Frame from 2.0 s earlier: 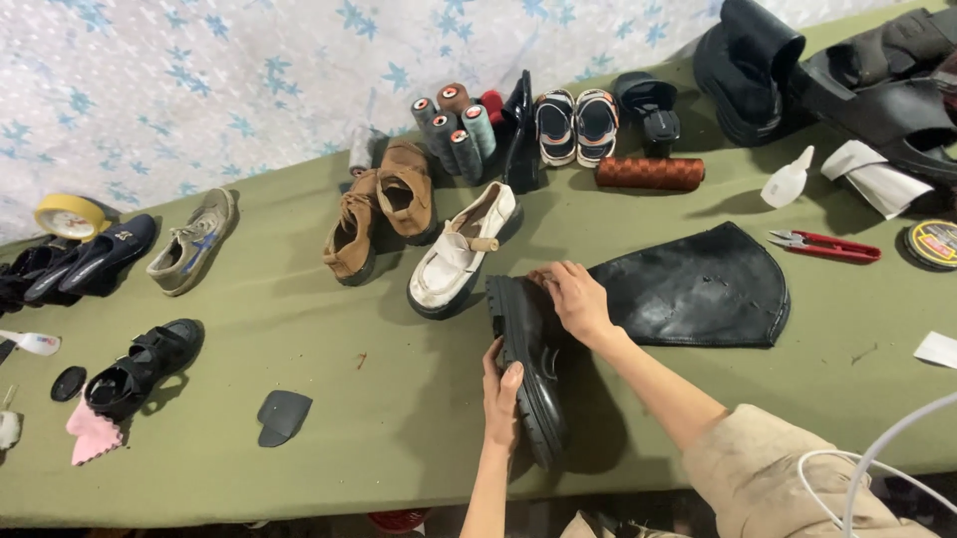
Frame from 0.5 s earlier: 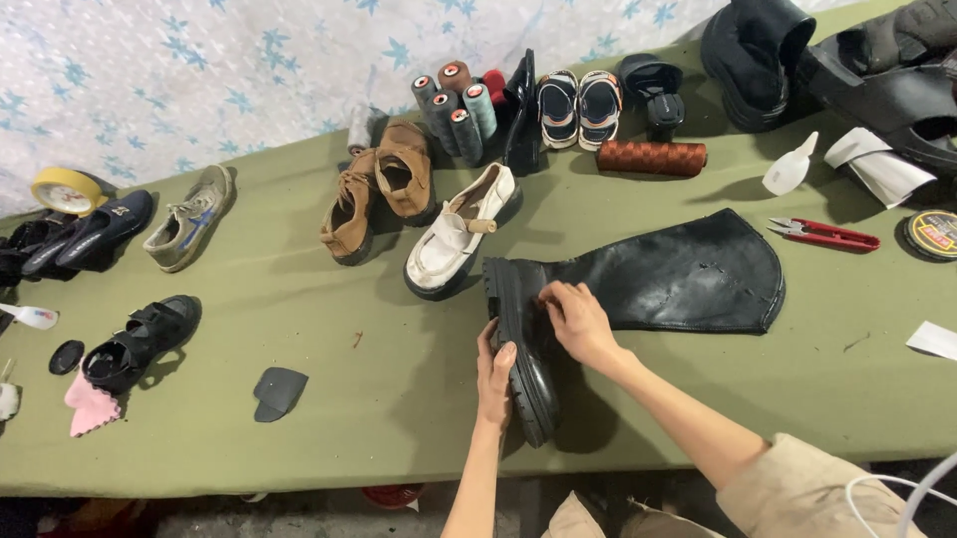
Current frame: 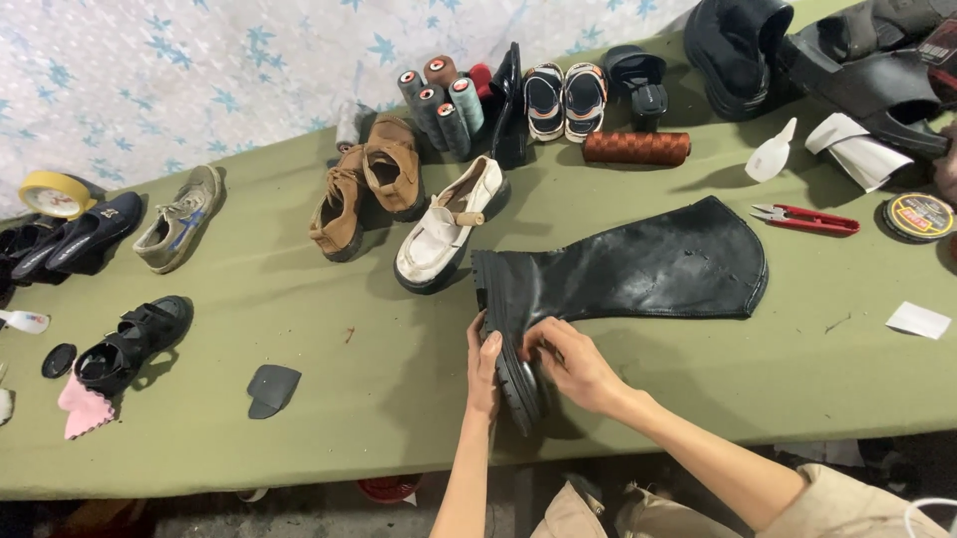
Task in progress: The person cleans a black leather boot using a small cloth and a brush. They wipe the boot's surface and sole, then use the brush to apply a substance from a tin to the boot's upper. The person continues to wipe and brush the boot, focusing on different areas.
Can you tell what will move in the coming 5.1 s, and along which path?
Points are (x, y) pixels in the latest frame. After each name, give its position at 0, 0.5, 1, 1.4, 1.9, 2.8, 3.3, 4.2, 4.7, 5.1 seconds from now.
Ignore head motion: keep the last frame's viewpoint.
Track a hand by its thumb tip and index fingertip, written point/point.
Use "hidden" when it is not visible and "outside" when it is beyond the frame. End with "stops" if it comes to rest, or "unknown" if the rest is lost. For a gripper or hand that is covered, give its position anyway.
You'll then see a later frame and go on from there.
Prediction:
tall black leather boot: (591, 279) (595, 277) (592, 272) (592, 273) (595, 272) (595, 273) (621, 271) (590, 278) stops
small brown polish brush: (532, 351) (542, 328) (491, 262) (509, 278) (525, 258) (518, 275) (554, 252) (605, 240) (663, 235) (666, 236)
right hand: (542, 350)/(524, 350) (551, 336)/(544, 340) (511, 272)/(501, 266) (521, 290)/(511, 287) (526, 261)/(521, 255) (524, 284)/(515, 274) (561, 261)/(555, 256) (626, 252)/(610, 238) (681, 261)/(660, 240) (688, 241)/(663, 233)

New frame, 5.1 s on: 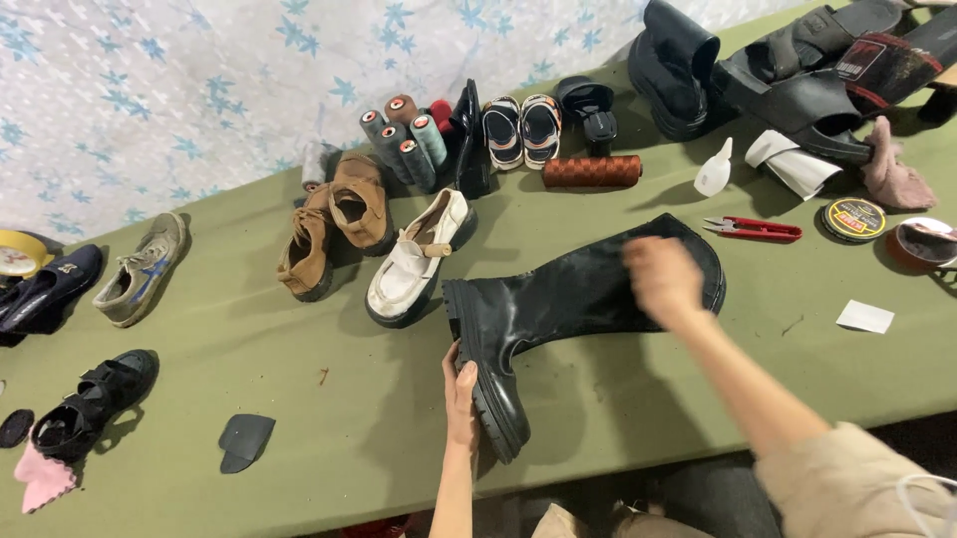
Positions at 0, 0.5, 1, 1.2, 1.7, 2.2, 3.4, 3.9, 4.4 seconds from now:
small brown polish brush: (630, 253) (615, 269) (593, 266) (525, 301) (724, 269) (532, 309) (711, 289) (712, 293) (504, 327)
right hand: (650, 255)/(627, 249) (623, 276)/(616, 275) (600, 277)/(596, 271) (535, 311)/(531, 307) (726, 275)/(712, 267) (542, 319)/(536, 313) (715, 298)/(706, 291) (707, 294)/(712, 291) (527, 337)/(514, 327)

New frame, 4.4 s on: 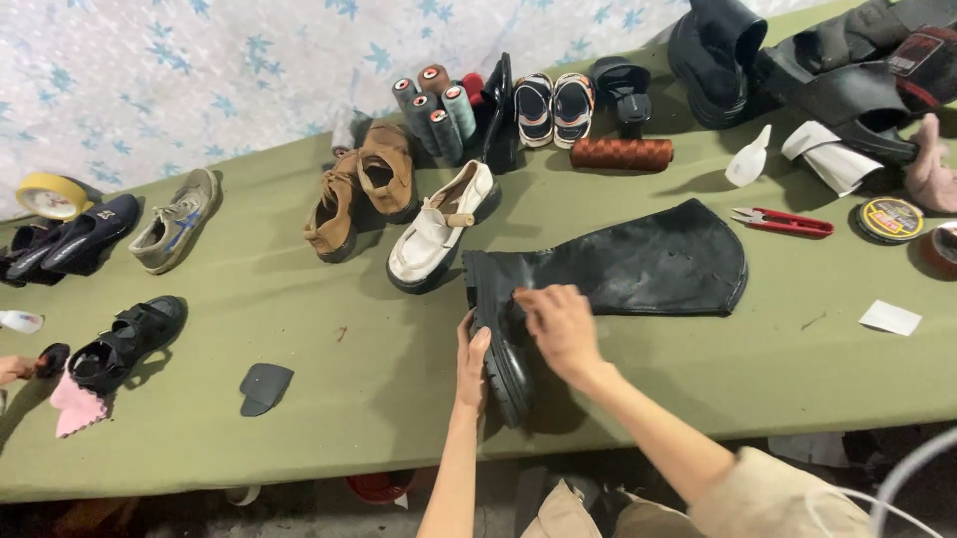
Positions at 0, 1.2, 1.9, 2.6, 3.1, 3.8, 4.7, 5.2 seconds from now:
small brown polish brush: (522, 297) (649, 265) (777, 265) (753, 254) (951, 248) (937, 240) (927, 249) (653, 214)
left hand: (487, 328)/(475, 309) (488, 323)/(471, 304) (471, 342)/(479, 328) (496, 316)/(488, 301) (483, 318)/(484, 302) (481, 316)/(480, 298) (486, 319)/(487, 303) (491, 316)/(485, 299)
right hand: (543, 310)/(531, 298) (650, 276)/(654, 270) (773, 283)/(781, 267) (767, 266)/(763, 258) outside (938, 243)/(942, 244) (931, 245)/(935, 251) (665, 221)/(666, 204)

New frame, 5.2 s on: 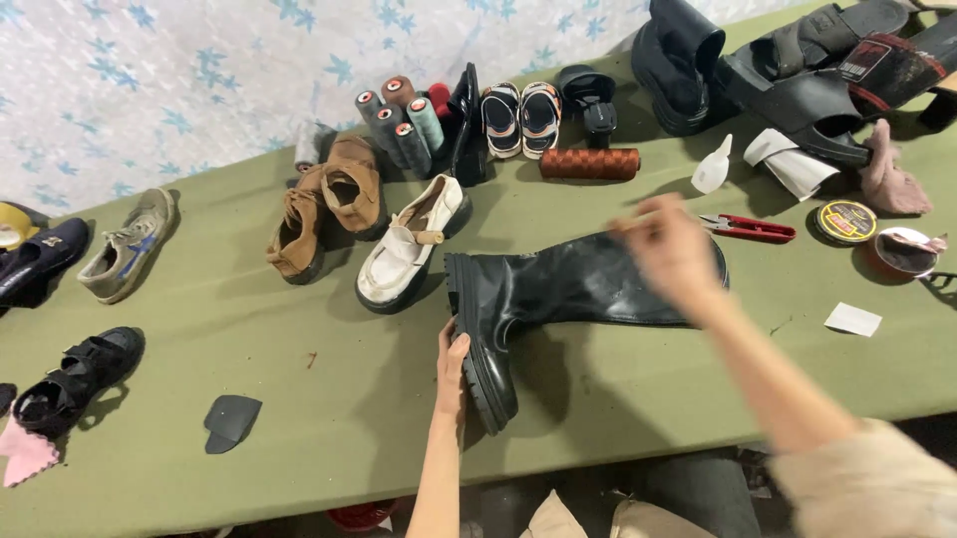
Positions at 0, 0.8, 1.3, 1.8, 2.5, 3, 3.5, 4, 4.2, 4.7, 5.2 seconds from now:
tall black leather boot: (562, 281) (574, 274) (562, 285) (565, 283) (563, 283) (577, 266) (561, 282) stops
small brown polish brush: (622, 226) (507, 270) (592, 241) (649, 230) (632, 252) (546, 282) (662, 254) (865, 267) (782, 246) (615, 295) (497, 309)
right hand: (633, 233)/(634, 216) (513, 275)/(510, 272) (595, 245)/(595, 243) (651, 241)/(649, 235) (632, 266)/(630, 257) (552, 295)/(550, 289) (667, 266)/(664, 257) (861, 261)/(903, 263) (785, 251)/(787, 242) (622, 306)/(624, 302) (502, 311)/(502, 302)

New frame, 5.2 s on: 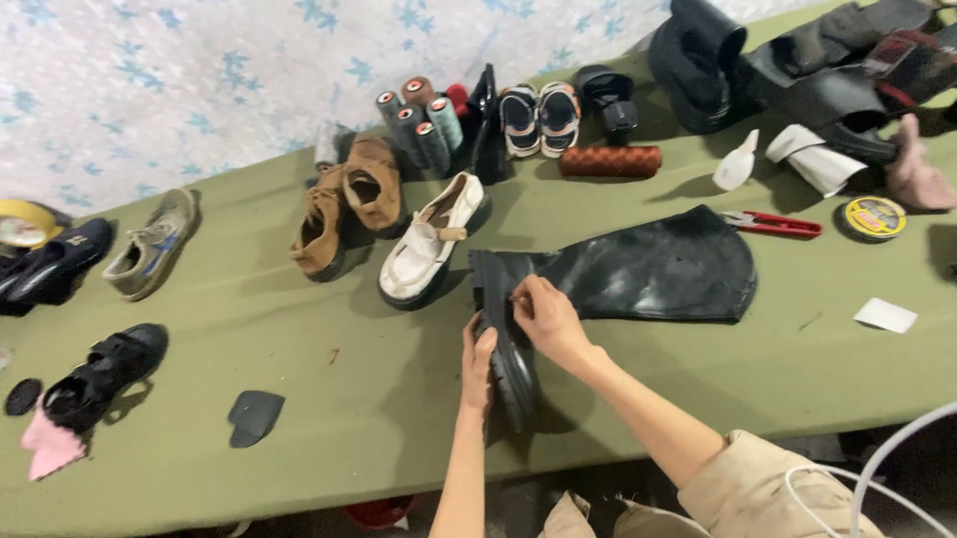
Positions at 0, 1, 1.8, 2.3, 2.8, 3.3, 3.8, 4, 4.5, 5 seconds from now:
tall black leather boot: (588, 278) (590, 278) (585, 281) (577, 278) (579, 277) (582, 278) (574, 266) (572, 267) (586, 293) (595, 291)
small brown polish brush: (520, 302) (511, 302) (545, 377) (496, 274) (527, 359) (525, 322) (571, 281) (580, 276) (589, 262) (516, 271)
left hand: (490, 328)/(481, 311) (489, 325)/(480, 310) (480, 323)/(478, 310) (481, 321)/(477, 307) (481, 323)/(475, 307) (474, 320)/(476, 311) (455, 306)/(488, 306) (456, 291)/(499, 292) (494, 340)/(486, 321) (502, 350)/(492, 324)
right hand: (525, 304)/(525, 295) (522, 310)/(509, 302) (552, 380)/(542, 381) (506, 282)/(496, 277) (537, 369)/(531, 361) (541, 330)/(529, 325) (581, 294)/(576, 289) (587, 288)/(579, 278) (595, 280)/(593, 267) (518, 271)/(509, 267)

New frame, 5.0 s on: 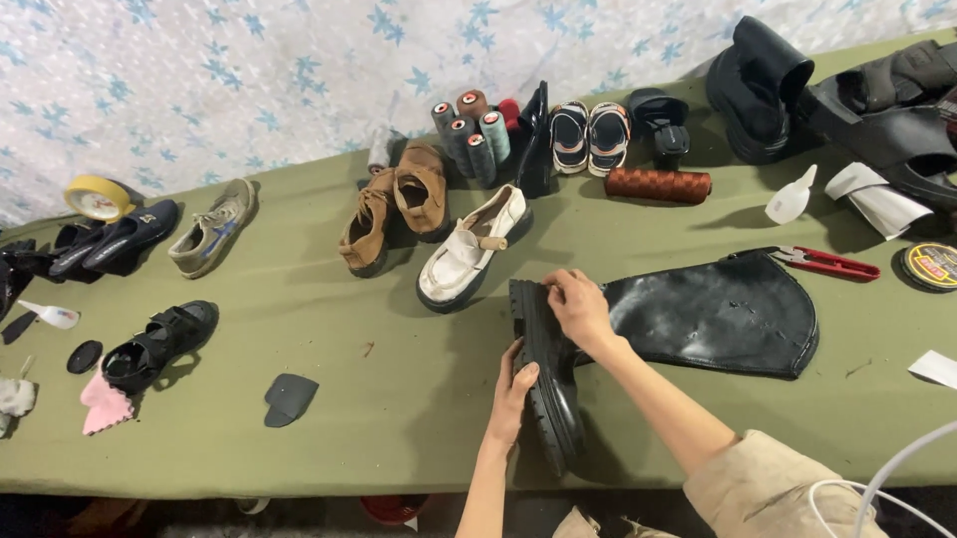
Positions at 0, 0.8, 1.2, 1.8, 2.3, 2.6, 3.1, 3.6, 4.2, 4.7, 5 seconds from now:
tall black leather boot: (634, 317) (638, 320) (635, 319) (636, 320) (654, 321) (635, 320) (636, 318) (636, 319) (632, 322) (637, 310) (632, 325)
small brown polish brush: (553, 288) (705, 279) (709, 271) (742, 263) (579, 306) (676, 294) (690, 308) (807, 323) (716, 337) (595, 323) (714, 312)
right hand: (555, 289)/(547, 284) (716, 284)/(709, 276) (710, 274)/(703, 267) (753, 276)/(742, 267) (594, 311)/(586, 304) (689, 304)/(679, 299) (702, 317)/(692, 308) (818, 331)/(795, 325) (730, 348)/(720, 337) (608, 335)/(595, 324) (718, 323)/(709, 308)

